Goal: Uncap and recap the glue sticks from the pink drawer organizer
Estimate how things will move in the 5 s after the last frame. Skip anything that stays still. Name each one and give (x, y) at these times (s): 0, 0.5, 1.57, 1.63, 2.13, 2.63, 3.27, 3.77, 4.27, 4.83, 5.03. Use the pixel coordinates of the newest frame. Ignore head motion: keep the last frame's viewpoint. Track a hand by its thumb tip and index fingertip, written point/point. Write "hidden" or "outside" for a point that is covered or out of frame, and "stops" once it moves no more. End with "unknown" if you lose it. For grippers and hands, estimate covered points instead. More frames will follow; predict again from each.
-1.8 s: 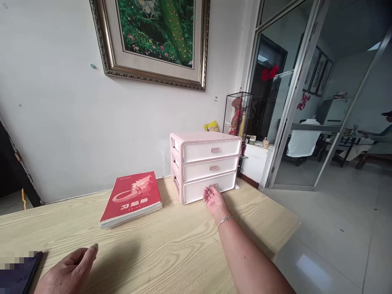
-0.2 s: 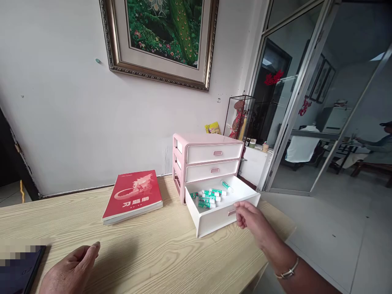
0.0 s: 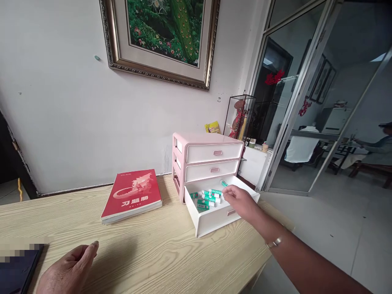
green and white glue stick: hidden hidden (209, 191) (211, 189) (134, 269) (116, 287) (130, 282) stops
green and white glue stick: hidden hidden (209, 185) (209, 182) (132, 257) (124, 269) (141, 262) stops
green and white glue stick: hidden hidden hidden hidden hidden hidden hidden (208, 194) (194, 209) (162, 242) (144, 246)
left hand: (96, 242)/(97, 252) (99, 244)/(97, 255) (101, 240)/(98, 258) (102, 240)/(98, 258) (108, 240)/(112, 241) (122, 252)/(128, 243) (135, 258)/(137, 242) (134, 259)/(140, 241) (136, 263)/(142, 243) (133, 268)/(142, 249) (130, 271)/(139, 248)
right hand: (222, 196)/(222, 192) (198, 203)/(203, 200) (219, 192)/(212, 187) (219, 190)/(212, 184) (146, 274)/(141, 258) outside/(125, 259) (196, 203)/(197, 202) (213, 202)/(214, 198) unknown

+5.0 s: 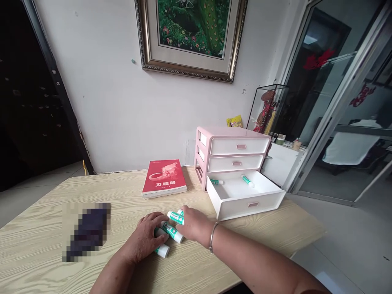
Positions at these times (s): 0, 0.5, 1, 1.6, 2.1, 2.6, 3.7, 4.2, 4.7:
green and white glue stick: (176, 217) (186, 218) stops
pair of green and white glue sticks: hidden hidden hidden hidden (214, 185) (246, 196) (187, 227) (183, 227) (181, 230)
right hand: (181, 227)/(182, 216) (195, 211)/(194, 207) (243, 185)/(246, 183) unknown

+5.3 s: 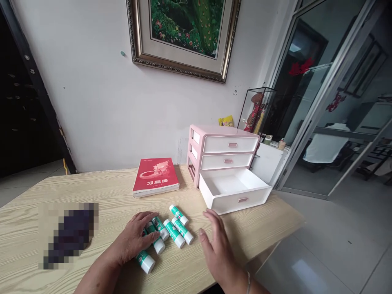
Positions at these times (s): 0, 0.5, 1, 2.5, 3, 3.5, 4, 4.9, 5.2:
white bottom drawer: (235, 192) (235, 193) (227, 182) (226, 178) stops
green and white glue stick: (145, 260) (145, 260) (145, 260) (145, 260) (146, 259) (140, 268) (151, 236) (170, 244) (127, 227)
left hand: (159, 231)/(160, 216) (157, 229)/(159, 215) (157, 229)/(159, 215) (144, 212)/(146, 211) (129, 276)/(151, 247) (134, 279)/(143, 266) (152, 240)/(154, 227) (169, 231)/(173, 247) (129, 226)/(127, 229)
right hand: (207, 231)/(208, 212) (229, 212)/(234, 198) (217, 193)/(222, 183) (178, 204)/(181, 204) (178, 201)/(178, 204) (178, 201)/(176, 203) (172, 205)/(167, 214) (190, 192)/(184, 193) (186, 192)/(181, 193)

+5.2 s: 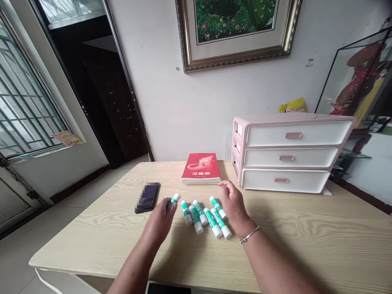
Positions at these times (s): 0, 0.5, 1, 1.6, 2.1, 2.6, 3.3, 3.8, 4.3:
green and white glue stick: (186, 212) (186, 212) (186, 212) (185, 217) (185, 227) (184, 222) (201, 214) (203, 215) (181, 219)
white glue stick cap: (222, 190) (226, 190) hidden hidden (225, 197) (230, 196) stops
left hand: (175, 202)/(175, 204) (172, 207)/(170, 205) (175, 212)/(183, 201) (184, 219)/(192, 217) (179, 228)/(191, 226) (182, 224)/(189, 222) (205, 219)/(206, 209) (209, 218)/(208, 231) (185, 221)/(183, 222)
right hand: (224, 185)/(219, 186) (227, 183)/(224, 185) (227, 189)/(227, 191) (226, 191)/(226, 193) (226, 200)/(223, 196) (234, 199)/(228, 194) (201, 200)/(202, 209) (203, 209)/(199, 212) (234, 181)/(229, 182)

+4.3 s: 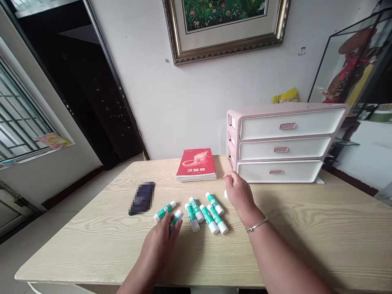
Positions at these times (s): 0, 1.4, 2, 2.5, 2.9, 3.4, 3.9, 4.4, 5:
green and white glue stick: (175, 220) (165, 219) stops
green and white glue stick: (192, 217) (194, 227) (192, 215) (198, 217) (195, 237) (188, 227) (170, 194) (171, 196) (170, 199)
white glue stick cap: (228, 180) hidden (233, 196) stops
white glue stick cap: hidden hidden hidden hidden hidden (232, 179) hidden hidden (239, 200)
left hand: (180, 221)/(178, 222) (191, 229)/(199, 224) (195, 217)/(195, 208) (207, 218)/(206, 224) (197, 221)/(202, 236) (192, 225)/(192, 237) (171, 197)/(172, 196) (171, 199)/(171, 198) (177, 200)/(177, 198)
right hand: (229, 177)/(224, 178) (229, 184)/(225, 180) (197, 200)/(199, 208) (200, 205)/(194, 207) (195, 213)/(189, 218) (233, 176)/(226, 178) (237, 179)/(235, 182) (243, 195)/(237, 190) (239, 195)/(237, 195)

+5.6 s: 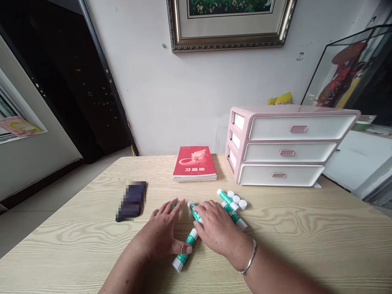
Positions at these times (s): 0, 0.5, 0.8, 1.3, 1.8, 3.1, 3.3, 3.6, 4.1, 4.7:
green and white glue stick: (186, 249) (180, 222) (184, 223) stops
green and white glue stick: (195, 212) (196, 207) (199, 199) (200, 207) (203, 219) (160, 213) (162, 194) (168, 200) (169, 204) (178, 209)
pair of green and white glue sticks: (234, 216) (234, 216) (234, 216) (234, 216) (234, 216) (234, 216) (234, 216) (234, 216) (234, 216) (219, 215)
white glue stick cap: hidden hidden hidden hidden hidden (230, 188) (236, 184) (240, 188) (245, 195) (251, 204)
left hand: (188, 252)/(184, 200) (178, 225)/(184, 199) (178, 224)/(184, 197) (192, 215)/(194, 195) (205, 224)/(203, 223) (164, 214)/(164, 218) (166, 196)/(162, 199) (168, 201)/(168, 202) (168, 203)/(168, 202) (188, 202)/(189, 201)
right hand: (197, 222)/(195, 216) (203, 214)/(195, 203) (202, 205)/(199, 192) (202, 198)/(196, 200) (206, 201)/(199, 204) (235, 183)/(227, 180) (239, 179)/(233, 178) (247, 189)/(243, 187) unknown

